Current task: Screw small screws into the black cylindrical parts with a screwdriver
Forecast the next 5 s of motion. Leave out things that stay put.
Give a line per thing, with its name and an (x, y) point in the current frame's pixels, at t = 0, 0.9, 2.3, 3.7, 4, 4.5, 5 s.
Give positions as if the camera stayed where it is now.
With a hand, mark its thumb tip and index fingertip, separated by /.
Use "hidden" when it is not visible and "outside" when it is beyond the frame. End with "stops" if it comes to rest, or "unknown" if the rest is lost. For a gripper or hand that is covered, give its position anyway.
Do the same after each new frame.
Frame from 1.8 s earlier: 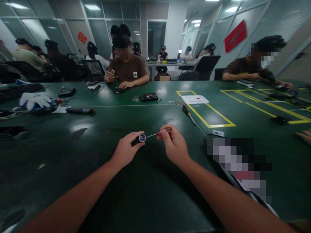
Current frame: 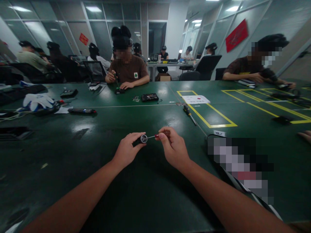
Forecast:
right hand: (161, 133)/(158, 132) (161, 133)/(158, 132) (160, 134)/(158, 132) (167, 125)/(164, 128) (164, 127)/(161, 129) (166, 127)/(162, 128) (164, 129)/(160, 130)

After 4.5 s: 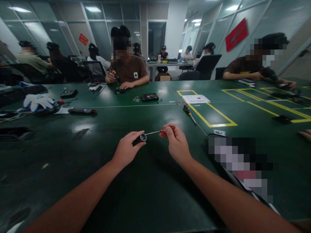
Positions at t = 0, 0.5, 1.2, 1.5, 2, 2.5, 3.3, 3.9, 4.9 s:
small red-handled screwdriver: (160, 131) (159, 133) (159, 134) (158, 135) (159, 134) (158, 134) (160, 135) (164, 127) (172, 121)
black cylindrical body: (139, 139) (138, 139) (138, 139) (138, 139) (138, 139) (139, 139) (139, 140) (140, 140) (169, 141)
small round end insert: (144, 137) (143, 137) (143, 137) (142, 137) (143, 137) (143, 137) (144, 139) (168, 145) hidden
left hand: (143, 142)/(145, 131) (143, 141)/(144, 131) (143, 141)/(145, 132) (143, 141)/(144, 131) (143, 141)/(145, 132) (143, 142)/(145, 132) (144, 143)/(146, 133) (144, 143)/(145, 133) (175, 147)/(170, 144)
right hand: (166, 126)/(163, 128) (164, 129)/(161, 129) (163, 130)/(160, 130) (163, 131)/(159, 132) (163, 130)/(160, 131) (162, 131)/(159, 131) (165, 126)/(163, 131) (169, 123)/(168, 125) (176, 119)/(175, 119)

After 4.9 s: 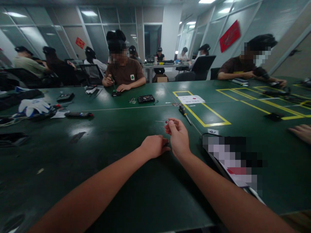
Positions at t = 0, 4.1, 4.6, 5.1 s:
small red-handled screwdriver: (166, 122) (161, 127) stops
black cylindrical body: (165, 142) hidden hidden (71, 127)
right hand: (170, 120)/(169, 119) (164, 124)/(163, 124) stops

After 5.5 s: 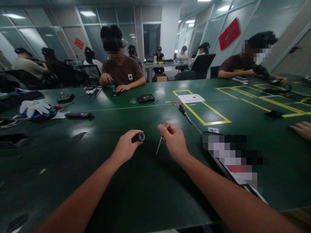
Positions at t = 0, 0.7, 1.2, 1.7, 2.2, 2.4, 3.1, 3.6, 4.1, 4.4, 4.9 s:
small red-handled screwdriver: (161, 137) (157, 132) (157, 131) (156, 131) (155, 133) (157, 132) (158, 131) (155, 133) (157, 133) (159, 131) (154, 133)
right hand: (159, 125)/(163, 134) (159, 126)/(158, 128) (159, 127)/(158, 128) (158, 128)/(157, 128) (160, 128)/(158, 128) (161, 126)/(158, 128) (163, 124)/(161, 127) (160, 126)/(156, 131) (162, 125)/(160, 129) (165, 124)/(163, 127) (157, 129)/(155, 130)

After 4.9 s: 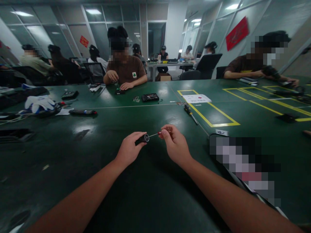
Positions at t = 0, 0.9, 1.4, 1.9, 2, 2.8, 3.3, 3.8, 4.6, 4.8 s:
right hand: (163, 129)/(161, 130) (163, 129)/(161, 130) (168, 125)/(161, 132) stops

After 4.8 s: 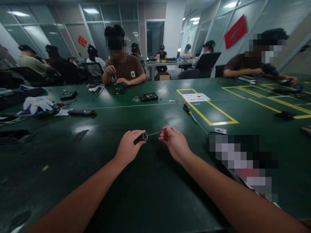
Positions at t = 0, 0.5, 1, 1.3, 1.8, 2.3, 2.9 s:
small red-handled screwdriver: (161, 131) (163, 130) (162, 130) (162, 130) (166, 127) stops
black cylindrical body: (141, 138) (141, 137) (141, 138) (141, 138) (142, 138) (150, 142) hidden
small round end insert: (145, 136) (146, 136) (147, 137) (152, 142) (152, 142) (155, 142) hidden
left hand: (143, 140)/(146, 130) (143, 140)/(146, 131) (143, 140)/(146, 132) (143, 140)/(146, 132) (143, 141)/(147, 133) (154, 145)/(155, 138) (138, 134)/(137, 140)
right hand: (166, 125)/(164, 129) (169, 123)/(166, 126) (166, 125)/(163, 128) (166, 126)/(163, 128) (173, 122)/(169, 123) (173, 122)/(169, 123) (171, 123)/(167, 124)

